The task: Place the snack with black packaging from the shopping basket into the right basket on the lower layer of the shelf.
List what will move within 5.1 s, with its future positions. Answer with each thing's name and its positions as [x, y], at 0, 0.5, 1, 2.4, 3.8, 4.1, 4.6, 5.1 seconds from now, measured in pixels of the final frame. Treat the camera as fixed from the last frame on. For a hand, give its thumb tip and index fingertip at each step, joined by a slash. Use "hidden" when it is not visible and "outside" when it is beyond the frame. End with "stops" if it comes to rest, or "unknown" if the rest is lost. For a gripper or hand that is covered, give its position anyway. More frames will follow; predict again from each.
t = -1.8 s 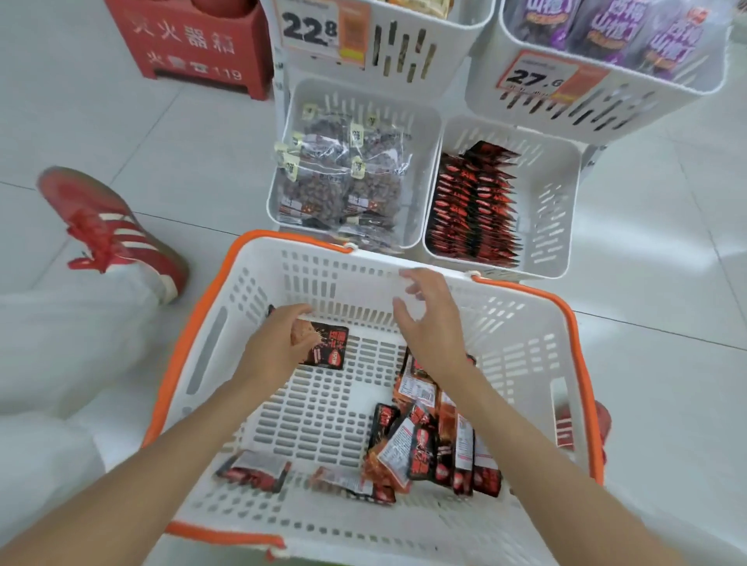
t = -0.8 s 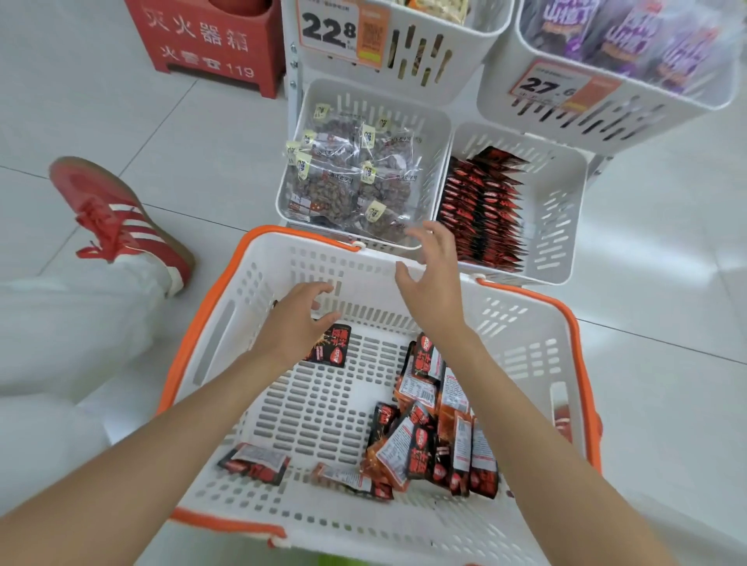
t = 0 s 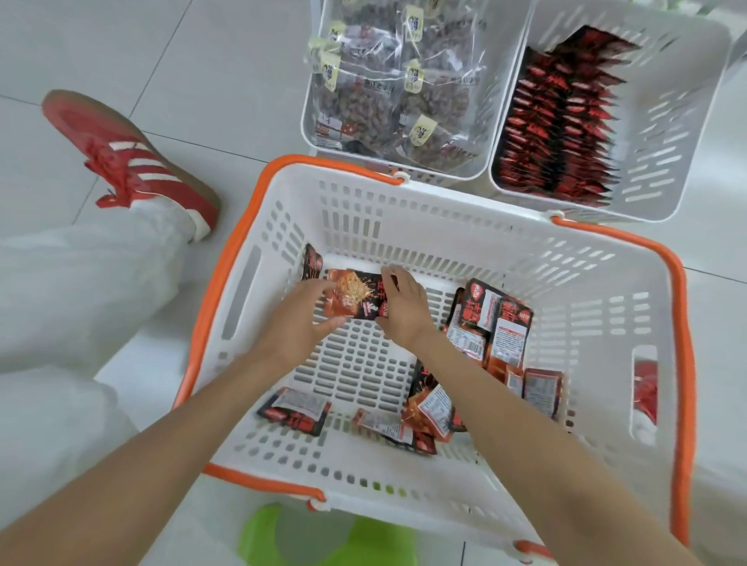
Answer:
black and orange snack packet: [355, 294] [387, 322] [351, 317] [303, 275] [691, 131] [687, 184] [652, 194] [636, 189]
black and orange snack packet: [433, 410] [433, 410] [441, 397] [333, 300] [700, 129] [689, 183] [652, 195] [634, 190]
left hand: [345, 318]/[337, 281] [386, 334]/[379, 324] [366, 319]/[342, 297] [341, 300]/[335, 297] [628, 198]/[643, 121] [589, 194]/[616, 153] [574, 190]/[608, 151] [575, 191]/[601, 155]
right hand: [378, 316]/[385, 268] [432, 356]/[428, 291] [435, 382]/[432, 359] [408, 334]/[409, 303] [686, 162]/[692, 138] [693, 198]/[683, 178] [628, 220]/[639, 203] [616, 206]/[606, 178]

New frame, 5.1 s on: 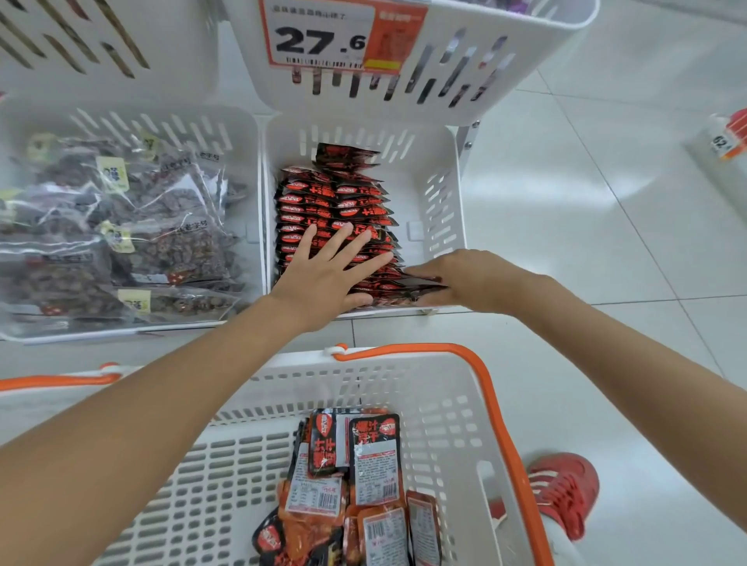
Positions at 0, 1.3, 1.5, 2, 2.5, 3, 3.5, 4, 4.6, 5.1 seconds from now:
black and orange snack packet: [376, 462] [376, 462] [376, 462] [339, 449] [229, 499] [95, 527] [76, 510] [231, 506] [337, 374] [444, 231]
black and orange snack packet: [331, 440] [331, 440] [331, 440] [331, 440] [295, 448] [256, 456] [154, 523] [240, 511] [337, 373] [444, 231]
left hand: [372, 294]/[386, 251] [371, 291]/[369, 234] [353, 339]/[351, 284] [199, 541]/[202, 478] [218, 513]/[220, 511] [114, 527]/[123, 496] [94, 499]/[151, 506] outside/[273, 500] [336, 436]/[341, 396] [359, 295]/[360, 239]
right hand: [415, 299]/[401, 270] [414, 261]/[427, 223] [369, 387]/[359, 366] [303, 478]/[310, 432] [260, 487]/[255, 424] [259, 505]/[256, 436] [208, 499]/[150, 512] [206, 512]/[255, 397] [331, 425]/[319, 362] [459, 236]/[454, 229]

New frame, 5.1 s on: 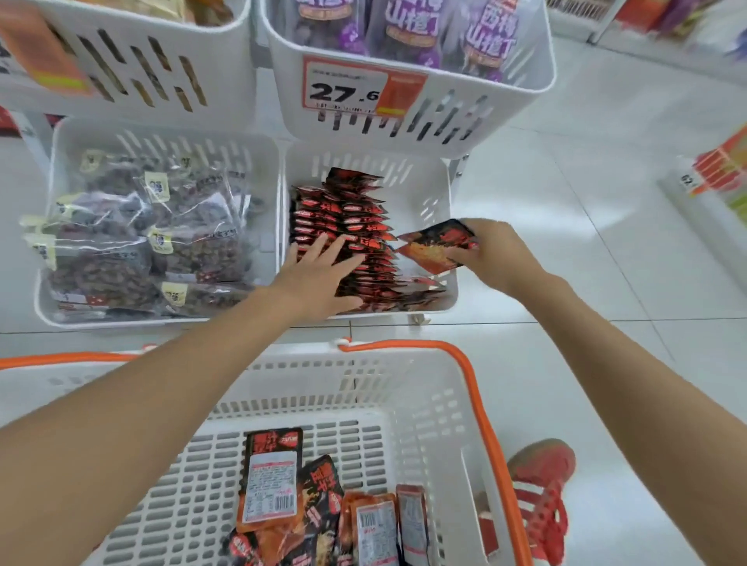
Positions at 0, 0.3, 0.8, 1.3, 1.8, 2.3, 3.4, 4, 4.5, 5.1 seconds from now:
black and orange snack packet: [437, 246] [421, 253] [417, 264] [408, 275] [414, 277] [409, 279] hidden hidden hidden hidden
black and orange snack packet: [437, 246] [421, 254] [419, 266] [410, 277] [416, 279] hidden hidden hidden hidden hidden
black and orange snack packet: [271, 478] [271, 478] [271, 478] [271, 478] [271, 478] [271, 478] [183, 480] [160, 485] [139, 475] [193, 442]
black and orange snack packet: hidden hidden hidden hidden hidden [278, 539] [277, 521] [219, 540] [156, 513] [183, 487]
black and orange snack packet: hidden hidden hidden hidden hidden hidden [249, 542] [250, 521] [251, 505] [220, 481]
left hand: [361, 299]/[363, 251] [356, 303]/[356, 254] [356, 301]/[356, 252] [358, 301]/[355, 252] [357, 302]/[354, 252] [363, 307]/[357, 267] [159, 503]/[149, 486] [119, 494]/[111, 468] [150, 511]/[120, 471] [189, 485]/[169, 449]
right hand: [449, 251]/[445, 244] [432, 252]/[429, 242] [410, 277]/[397, 268] [392, 300]/[403, 271] [416, 295]/[397, 263] [396, 287]/[395, 252] [273, 488]/[293, 436] [246, 514]/[237, 467] [263, 527]/[272, 446] [232, 465]/[242, 453]

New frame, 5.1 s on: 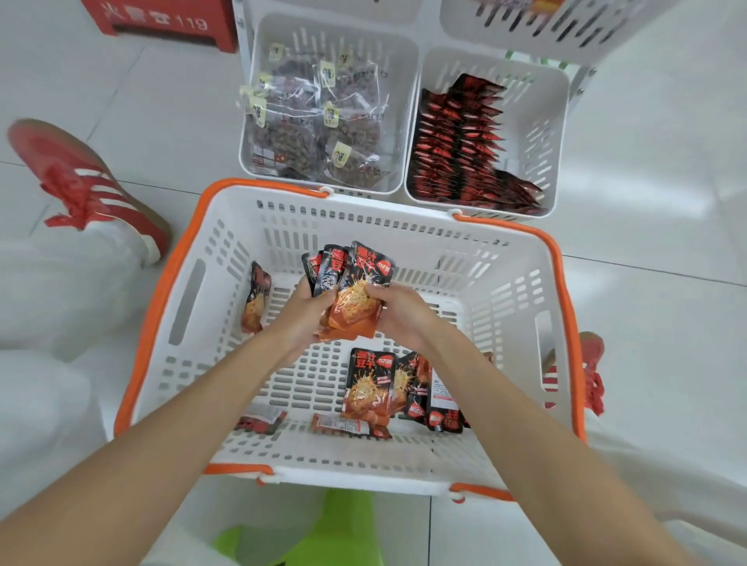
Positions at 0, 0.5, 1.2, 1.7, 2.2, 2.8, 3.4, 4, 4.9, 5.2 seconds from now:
black and orange snack packet: [327, 280] [402, 246] [510, 160] [532, 152] [518, 165] [511, 168] [503, 165] [516, 170] [519, 164] hidden
black and orange snack packet: [338, 286] [409, 246] [526, 145] [538, 140] [522, 153] [514, 157] [506, 155] [517, 160] hidden hidden
black and orange snack packet: [358, 292] [409, 246] [525, 145] [537, 140] [522, 153] [514, 157] [506, 156] [517, 161] hidden hidden
left hand: [339, 289]/[319, 273] [418, 276]/[405, 232] [497, 188]/[507, 160] [480, 184]/[485, 147] [481, 179]/[482, 147] [482, 180]/[481, 148] [481, 182]/[481, 150] [481, 179]/[483, 148] [479, 179]/[478, 149] [436, 222]/[436, 214]
right hand: [362, 291]/[363, 292] [393, 263]/[418, 211] [514, 176]/[506, 133] [531, 154]/[545, 132] [503, 174]/[509, 151] [515, 156]/[516, 150] [493, 165]/[501, 155] [520, 171]/[509, 160] [521, 173]/[523, 158] [468, 236]/[457, 224]

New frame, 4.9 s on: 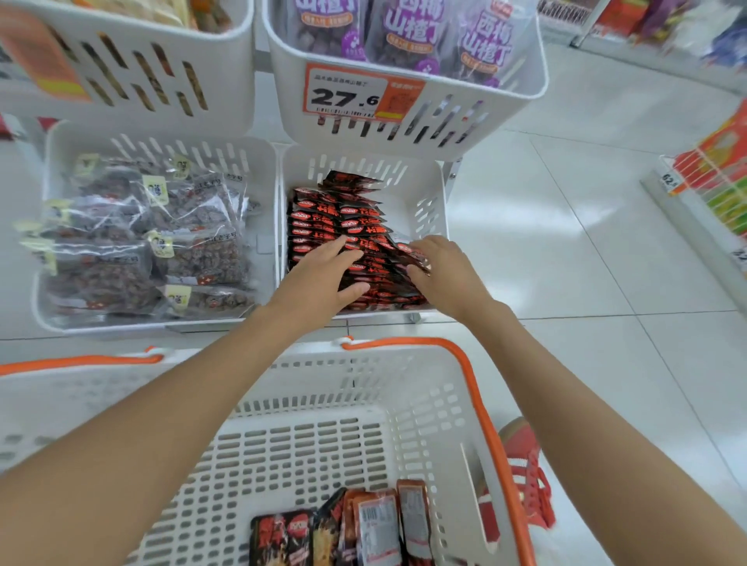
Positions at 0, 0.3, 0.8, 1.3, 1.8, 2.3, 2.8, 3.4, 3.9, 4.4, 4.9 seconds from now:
black and orange snack packet: [281, 541] [281, 541] [282, 560] [179, 546] [162, 534] [123, 509] [132, 510] [179, 525] [278, 443] [354, 334] [429, 207]
black and orange snack packet: [328, 531] [328, 531] [319, 546] [310, 562] [279, 500] [188, 503] [153, 525] [196, 529] [278, 439] [354, 331] [429, 207]
black and orange snack packet: hidden outside outside outside outside outside outside [232, 515] [279, 436] [353, 331] [429, 207]
left hand: [366, 285]/[361, 248] [313, 372]/[313, 359] [182, 565]/[173, 511] [193, 542]/[187, 514] [159, 511]/[130, 501] [178, 541]/[143, 478] [146, 545]/[117, 502] [163, 499]/[166, 464] [296, 507]/[298, 443] [338, 394]/[356, 370] [361, 273]/[352, 225]
right hand: [412, 267]/[411, 248] [361, 374]/[346, 358] [286, 546]/[291, 535] outside/[287, 510] [273, 497]/[279, 480] outside outside/[252, 549] [214, 528]/[238, 515] [218, 452]/[287, 350] [358, 357]/[339, 260] [435, 214]/[443, 197]

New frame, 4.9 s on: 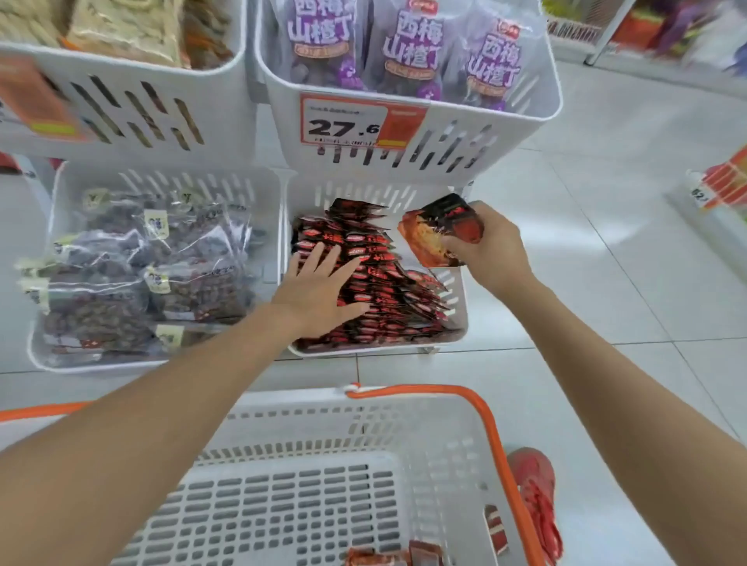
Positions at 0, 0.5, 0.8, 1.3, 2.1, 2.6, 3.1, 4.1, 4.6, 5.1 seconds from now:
black and orange snack packet: [439, 232] [409, 253] [400, 250] [413, 252] stops
black and orange snack packet: [439, 232] [409, 253] [400, 250] hidden hidden hidden hidden hidden hidden hidden
black and orange snack packet: [439, 232] [409, 253] [400, 250] hidden hidden hidden hidden hidden hidden hidden
black snack packet with white label: outside outside outside outside outside outside outside [206, 535] [259, 511] [165, 515]
black and orange snack packet: outside outside outside outside outside [221, 512] [208, 521] [208, 504] [275, 493] [329, 466]
black and orange snack packet: outside outside outside outside outside outside outside [265, 552] [279, 550] [287, 541]
left hand: [367, 303]/[358, 252] [364, 296]/[357, 256] [363, 296]/[357, 256] [365, 303]/[364, 279] outside/[228, 553] [242, 565]/[249, 544] outside/[215, 560] [204, 544]/[233, 528] [213, 525]/[224, 499] [165, 515]/[161, 476]
right hand: [445, 240]/[453, 223] [398, 270]/[430, 251] [383, 262]/[401, 218] [403, 304]/[407, 264] outside outside outside/[399, 539] [291, 500]/[298, 485] [259, 527]/[276, 481] [319, 477]/[317, 462]

